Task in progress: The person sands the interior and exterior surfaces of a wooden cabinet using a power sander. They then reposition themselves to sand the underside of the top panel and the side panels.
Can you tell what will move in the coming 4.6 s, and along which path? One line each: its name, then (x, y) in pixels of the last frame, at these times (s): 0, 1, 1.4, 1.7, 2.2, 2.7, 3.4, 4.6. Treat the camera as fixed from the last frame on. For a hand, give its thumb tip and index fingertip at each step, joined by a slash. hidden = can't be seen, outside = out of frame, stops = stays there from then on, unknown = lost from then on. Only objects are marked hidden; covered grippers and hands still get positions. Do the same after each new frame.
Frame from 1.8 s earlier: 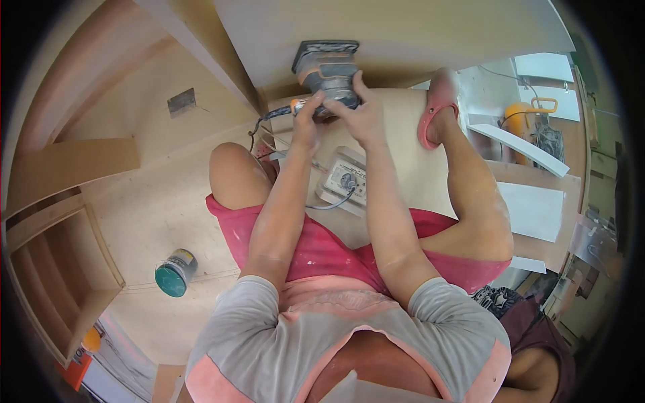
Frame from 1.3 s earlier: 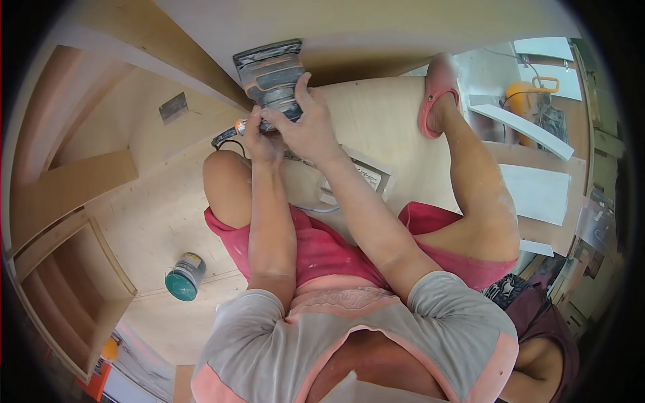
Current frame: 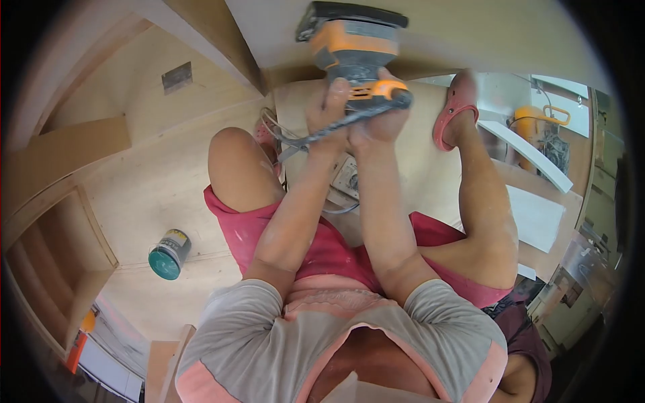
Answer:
orange and grey power sander: (355, 55) (297, 73) (371, 66) (372, 64) (378, 57) (372, 58) (339, 58) (303, 57)
left hand: (336, 82)/(343, 79) (280, 81)/(297, 72) (355, 71)/(368, 73) (353, 67)/(366, 73) (352, 66)/(368, 70) (348, 66)/(369, 70) (331, 76)/(356, 73) (297, 80)/(317, 71)
right hand: (389, 74)/(366, 62) (313, 73)/(319, 70) (355, 98)/(388, 73) (360, 93)/(391, 75) (364, 92)/(397, 72) (360, 90)/(397, 71) (329, 86)/(379, 69) (294, 101)/(354, 60)

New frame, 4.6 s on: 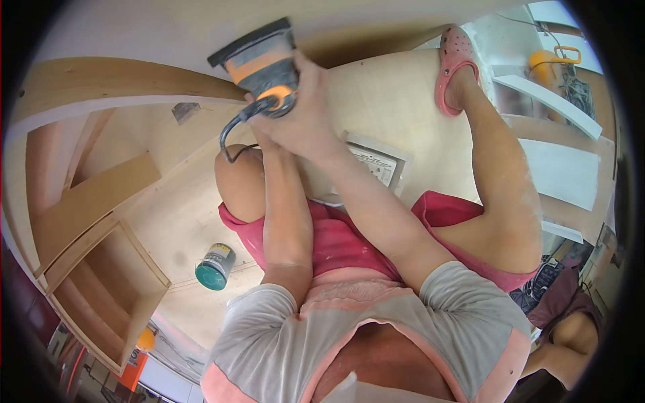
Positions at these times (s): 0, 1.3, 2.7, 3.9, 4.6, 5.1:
orange and grey power sander: (261, 69) (298, 59) (275, 72) (265, 58) (257, 56) (292, 64)
left hand: (267, 89)/(286, 74) (279, 79)/(292, 68) (259, 95)/(277, 82) (237, 78)/(268, 57) (231, 77)/(265, 53) (266, 80)/(296, 64)
right hand: (262, 112)/(305, 55) (282, 100)/(323, 49) (268, 112)/(307, 61) (262, 115)/(292, 54) (252, 118)/(287, 54) (288, 110)/(315, 68)

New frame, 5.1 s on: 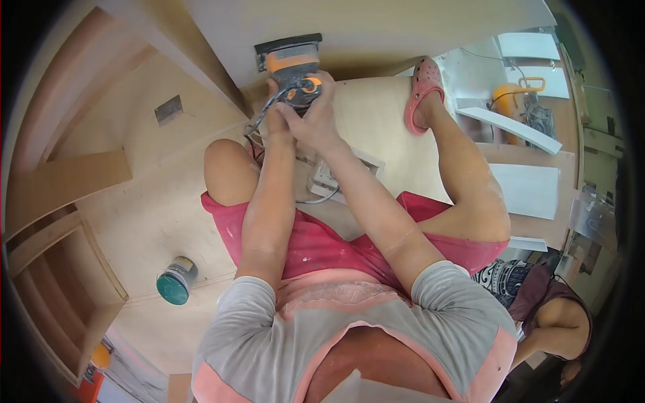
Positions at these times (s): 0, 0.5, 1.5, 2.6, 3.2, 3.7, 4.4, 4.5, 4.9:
orange and grey power sander: (293, 70) (324, 72) (340, 68) (341, 68) (323, 67) (384, 65) (378, 67) (394, 67) (401, 66)
left hand: (266, 81)/(294, 73) (301, 76)/(319, 77) (330, 68)/(338, 77) (327, 70)/(336, 87) (308, 75)/(316, 79) (361, 142)/(357, 123) unknown
right hand: (284, 108)/(315, 74) (311, 105)/(337, 83) (332, 96)/(361, 77) (334, 95)/(367, 80) (317, 99)/(341, 80) (384, 75)/(391, 74) (372, 85)/(389, 78) (389, 83)/(403, 78) (399, 81)/(412, 77)

